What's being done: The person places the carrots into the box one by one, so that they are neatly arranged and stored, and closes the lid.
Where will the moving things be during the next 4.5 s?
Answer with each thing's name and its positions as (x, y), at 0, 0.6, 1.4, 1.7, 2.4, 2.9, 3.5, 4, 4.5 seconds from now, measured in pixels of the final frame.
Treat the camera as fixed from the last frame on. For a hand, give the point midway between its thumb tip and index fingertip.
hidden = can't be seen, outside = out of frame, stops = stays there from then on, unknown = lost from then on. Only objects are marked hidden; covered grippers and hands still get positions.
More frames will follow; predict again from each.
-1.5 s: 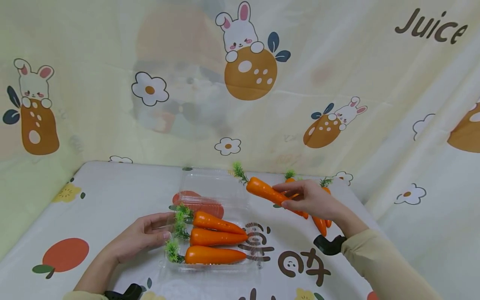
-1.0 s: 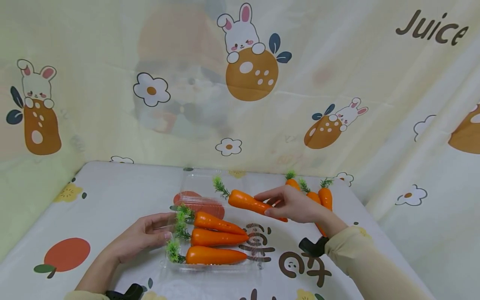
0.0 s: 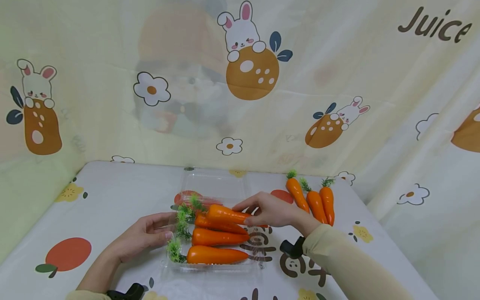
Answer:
orange toy carrot: (228, 216) (223, 217) (217, 212) stops
right hand: (245, 215) (240, 215) (234, 211) (235, 211) (237, 213) (241, 211) (264, 199) (300, 190) (326, 187)

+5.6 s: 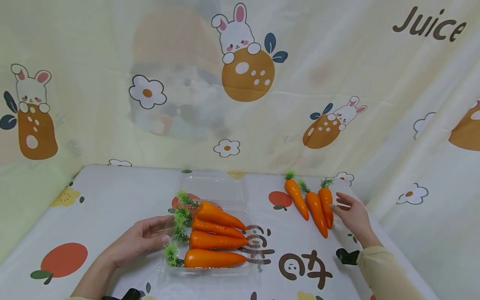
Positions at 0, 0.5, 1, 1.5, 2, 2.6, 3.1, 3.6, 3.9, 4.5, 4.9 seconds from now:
orange toy carrot: (326, 205) (326, 205) (324, 202) (324, 202) (324, 202) (334, 202) (331, 194) (304, 186) (287, 185) (259, 196) (238, 208)
right hand: (337, 198) (335, 201) (333, 203) (333, 204) (333, 204) (341, 202) (338, 193) (315, 188) (302, 189) (276, 199) (255, 208)

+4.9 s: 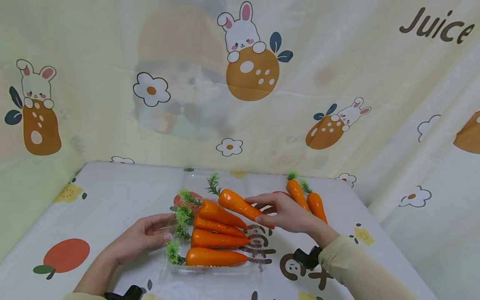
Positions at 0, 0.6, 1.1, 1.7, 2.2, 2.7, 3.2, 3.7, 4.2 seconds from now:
orange toy carrot: (242, 208) (224, 219) (218, 226) stops
right hand: (257, 208) (242, 217) (238, 225) (235, 228) (235, 228) (238, 228) (246, 223) (261, 214) (283, 207)

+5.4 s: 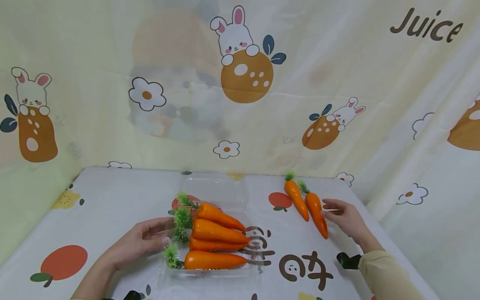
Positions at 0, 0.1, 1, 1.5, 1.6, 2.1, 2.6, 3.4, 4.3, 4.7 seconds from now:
orange toy carrot: (317, 212) (317, 212) (317, 212) (325, 210) (326, 209) (329, 205) (318, 197) (276, 201) (234, 229) (224, 234)
right hand: (326, 205) (326, 206) (324, 209) (331, 207) (333, 206) (335, 201) (327, 195) (291, 201) (252, 224) (243, 230)

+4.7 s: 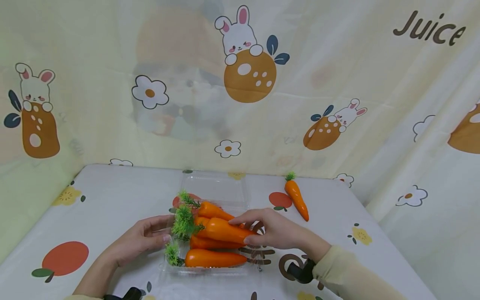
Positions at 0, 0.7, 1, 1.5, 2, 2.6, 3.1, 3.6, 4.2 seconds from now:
orange toy carrot: (229, 232) (219, 242) (219, 243) (214, 251) (215, 254) stops
right hand: (244, 229) (236, 238) (234, 240) (230, 247) (230, 250) (232, 252) (233, 253) (234, 252) (253, 227)

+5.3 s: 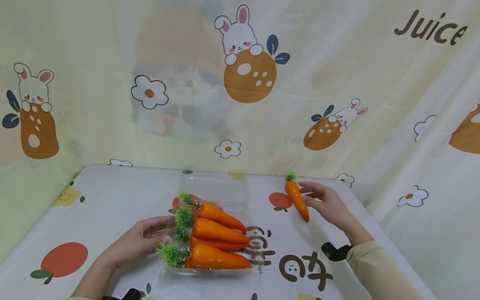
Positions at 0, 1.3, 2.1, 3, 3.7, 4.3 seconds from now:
orange toy carrot: (297, 199) (297, 199) (296, 198) (302, 198) (295, 197) (270, 205)
right hand: (305, 189) (307, 192) (304, 197) (309, 198) (305, 197) (281, 204)

